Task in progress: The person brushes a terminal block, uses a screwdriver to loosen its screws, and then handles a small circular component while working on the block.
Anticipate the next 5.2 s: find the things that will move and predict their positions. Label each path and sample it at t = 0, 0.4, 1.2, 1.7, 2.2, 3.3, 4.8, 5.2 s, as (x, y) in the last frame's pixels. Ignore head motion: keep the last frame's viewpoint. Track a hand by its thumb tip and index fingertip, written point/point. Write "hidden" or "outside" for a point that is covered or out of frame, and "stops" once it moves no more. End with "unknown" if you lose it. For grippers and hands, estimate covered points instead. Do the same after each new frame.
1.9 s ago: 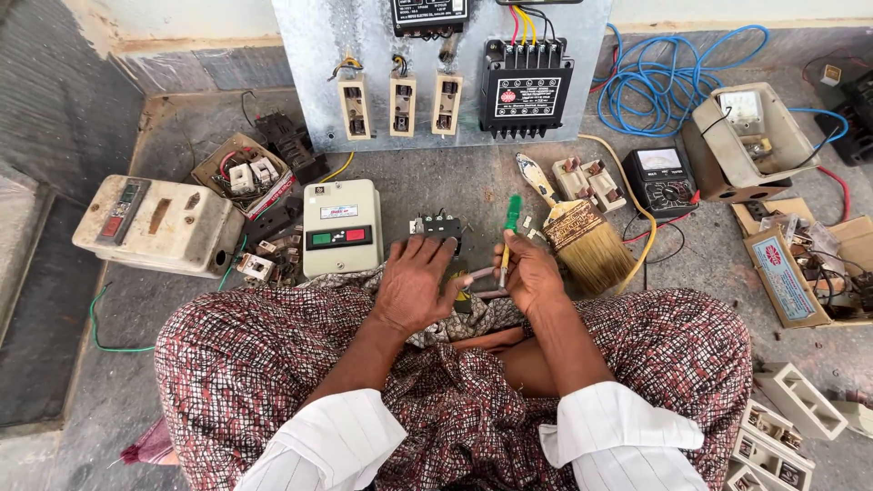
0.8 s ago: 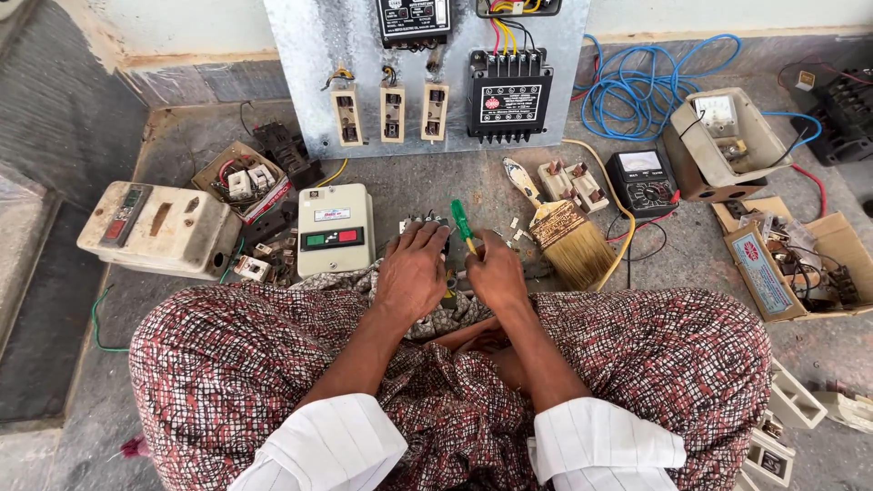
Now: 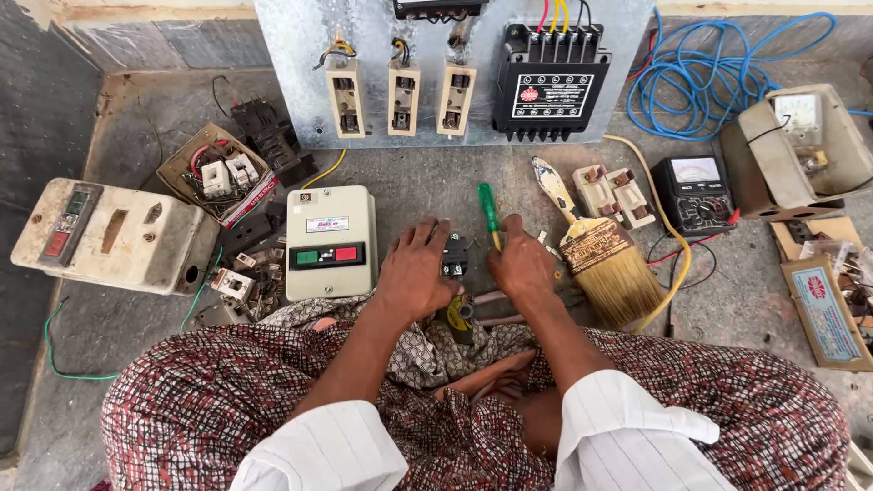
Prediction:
green-handled screwdriver: (496, 240) (493, 236) (465, 215) stops
left hand: (455, 288)/(442, 223) (457, 290)/(446, 224) (434, 252)/(451, 225) (437, 244)/(450, 234) (445, 249)/(418, 224) (440, 287)/(438, 223) (457, 294)/(438, 225) (458, 296)/(439, 225)
right hand: (495, 252)/(509, 229) (496, 250)/(510, 229) (480, 272)/(463, 233) (463, 287)/(455, 232) (445, 286)/(460, 227) (455, 264)/(451, 247) (445, 255)/(447, 243) (446, 257)/(450, 250)

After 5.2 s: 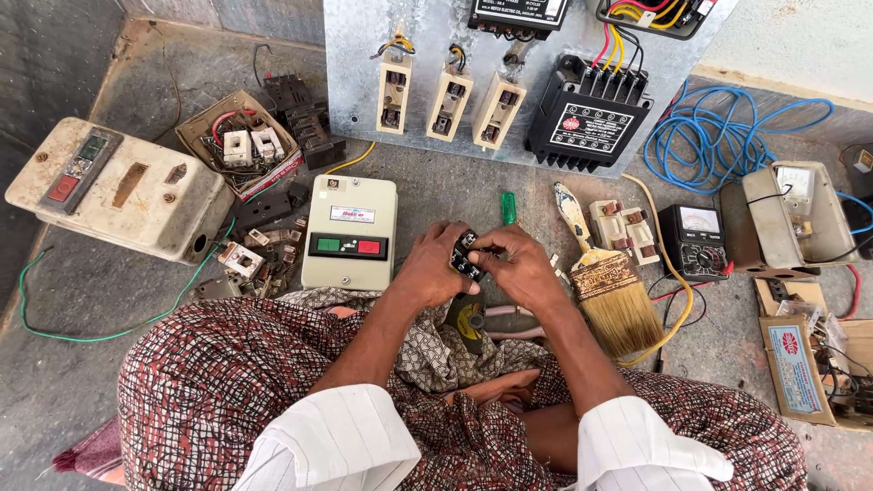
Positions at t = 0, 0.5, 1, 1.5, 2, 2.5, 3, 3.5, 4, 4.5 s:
right hand: (471, 258)/(474, 251) (464, 259)/(478, 249) (476, 254)/(476, 253) (473, 252)/(481, 238) (462, 235)/(464, 229) (464, 236)/(466, 236) (468, 235)/(469, 234) (465, 241)/(470, 237) (468, 239)/(474, 237) (466, 240)/(468, 228)

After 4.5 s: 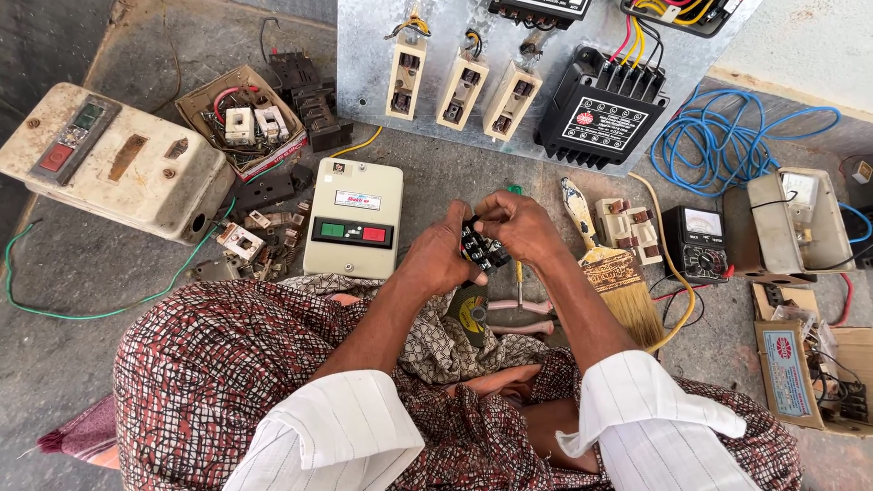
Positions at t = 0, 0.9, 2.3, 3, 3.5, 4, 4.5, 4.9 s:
wide paintbrush: (607, 271) (607, 271) (607, 271) (607, 271) (607, 271) (607, 271) (613, 262) (627, 264)
left hand: (483, 283)/(465, 219) (485, 285)/(470, 221) (479, 267)/(469, 191) (472, 271)/(489, 202) (456, 267)/(481, 207) (460, 275)/(495, 211) (487, 273)/(498, 223) (527, 327)/(550, 279)
right hand: (474, 230)/(477, 218) (490, 227)/(490, 228) (550, 256)/(537, 239) (529, 260)/(523, 250) (589, 259)/(586, 244) (597, 267)/(588, 258) (586, 281)/(579, 274) (599, 282)/(598, 265)

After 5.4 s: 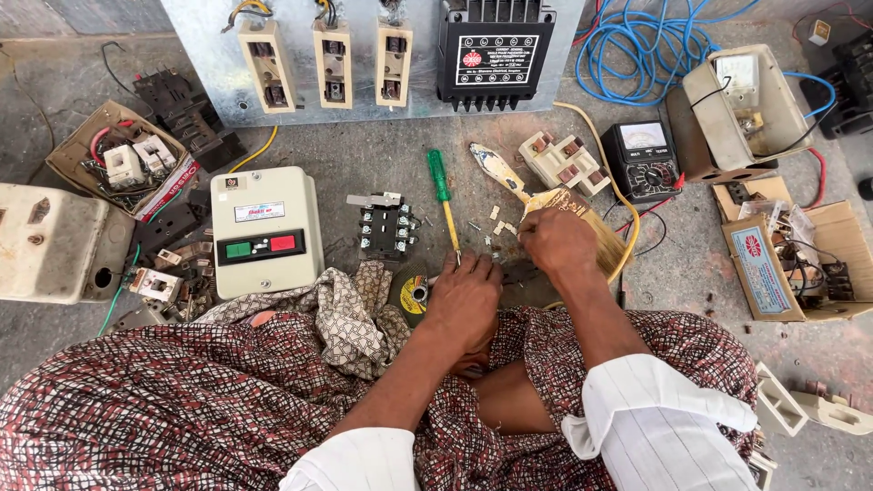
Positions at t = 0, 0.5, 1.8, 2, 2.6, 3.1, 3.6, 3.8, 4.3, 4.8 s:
wide paintbrush: (559, 207) (560, 202) (541, 222) stops
small metal contact piece: hidden hidden (454, 252) (452, 255) (443, 255) (439, 255) (440, 263) (441, 270) (447, 266) (468, 233)
left hand: (492, 291)/(492, 268) (485, 292)/(492, 264) (443, 259)/(452, 253) (443, 257)/(449, 256) (437, 255)/(441, 255) (436, 253)/(439, 256) (440, 262)/(441, 267) (440, 268)/(440, 272) (447, 268)/(448, 268) (427, 251)/(431, 232)
right hand: (526, 237)/(525, 232) (522, 234)/(532, 236) (460, 255)/(457, 259) (455, 258)/(451, 258) (456, 252)/(449, 246) (448, 255)/(444, 252) (448, 264)/(446, 265) (446, 267)/(447, 274) (450, 264)/(449, 267) (475, 235)/(473, 232)

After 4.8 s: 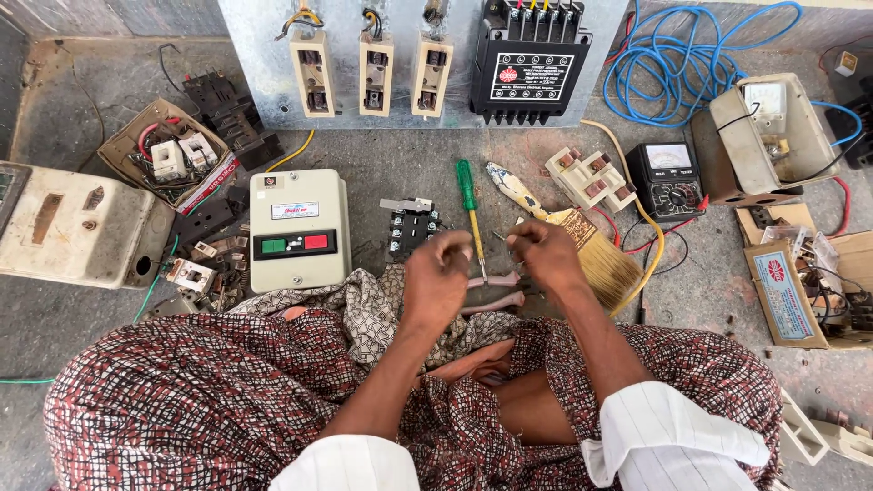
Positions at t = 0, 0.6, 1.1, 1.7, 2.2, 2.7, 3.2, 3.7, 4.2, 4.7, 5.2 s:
green-handled screwdriver: (473, 220) (475, 217) (489, 209) (423, 145) (417, 151) (404, 156) (407, 158) (394, 165) (398, 171) (389, 170) (405, 168)
black terminal block: (413, 230) (425, 229) (427, 234) (420, 234) (422, 232) (422, 232) (432, 231) (432, 225) (429, 232) stops
left hand: (464, 253)/(468, 234) (408, 252)/(419, 187) (422, 247)/(414, 191) (422, 195)/(428, 184) (422, 194)/(428, 185) (420, 193)/(429, 181) (434, 217)/(428, 183) (453, 259)/(418, 196) (433, 218)/(425, 173) (432, 197)/(442, 181) (436, 193)/(432, 180)
right hand: (509, 241)/(507, 238) (495, 247)/(493, 240) (489, 219)/(498, 219) (427, 160)/(431, 150) (422, 169)/(424, 160) (398, 157)/(417, 121) (459, 75)/(444, 126) (437, 87)/(423, 139) (402, 129)/(461, 136) (402, 166)/(406, 107) (420, 155)/(465, 139)

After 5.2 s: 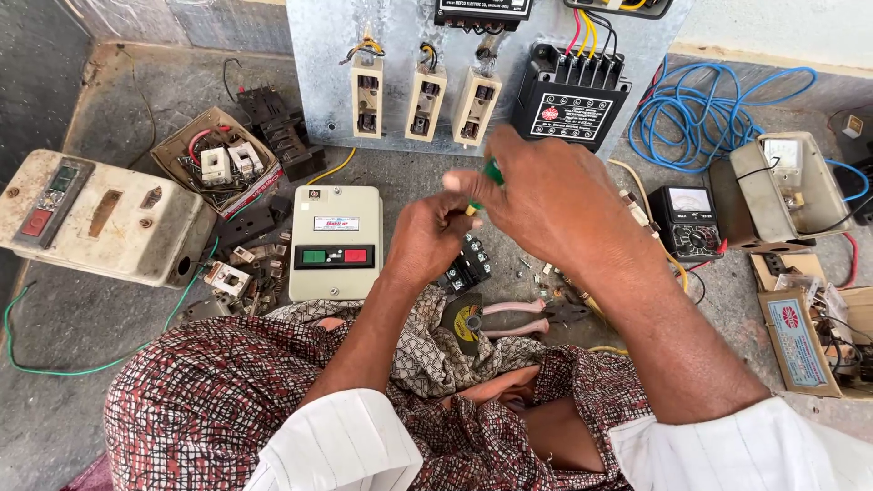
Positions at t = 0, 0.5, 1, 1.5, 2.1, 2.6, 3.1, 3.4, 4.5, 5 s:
green-handled screwdriver: (476, 203) (467, 204) (468, 209) (475, 193) (474, 189) (471, 207) (471, 213) (471, 215) (545, 167) (490, 236)
left hand: (472, 222)/(468, 209) (470, 218)/(473, 202) (479, 223)/(472, 203) (464, 221)/(465, 220) (463, 220)/(464, 217) (467, 224)/(473, 211) (470, 228)/(467, 214) (474, 285)/(448, 222) (452, 236)/(415, 191) (429, 235)/(406, 187)
right hand: (475, 188)/(516, 176) (477, 194)/(464, 165) (466, 195)/(498, 173) (457, 191)/(506, 167) (457, 198)/(504, 172) (483, 194)/(479, 163) (473, 193)/(502, 178) (479, 197)/(506, 177) (584, 169)/(595, 161) (505, 264)/(519, 253)

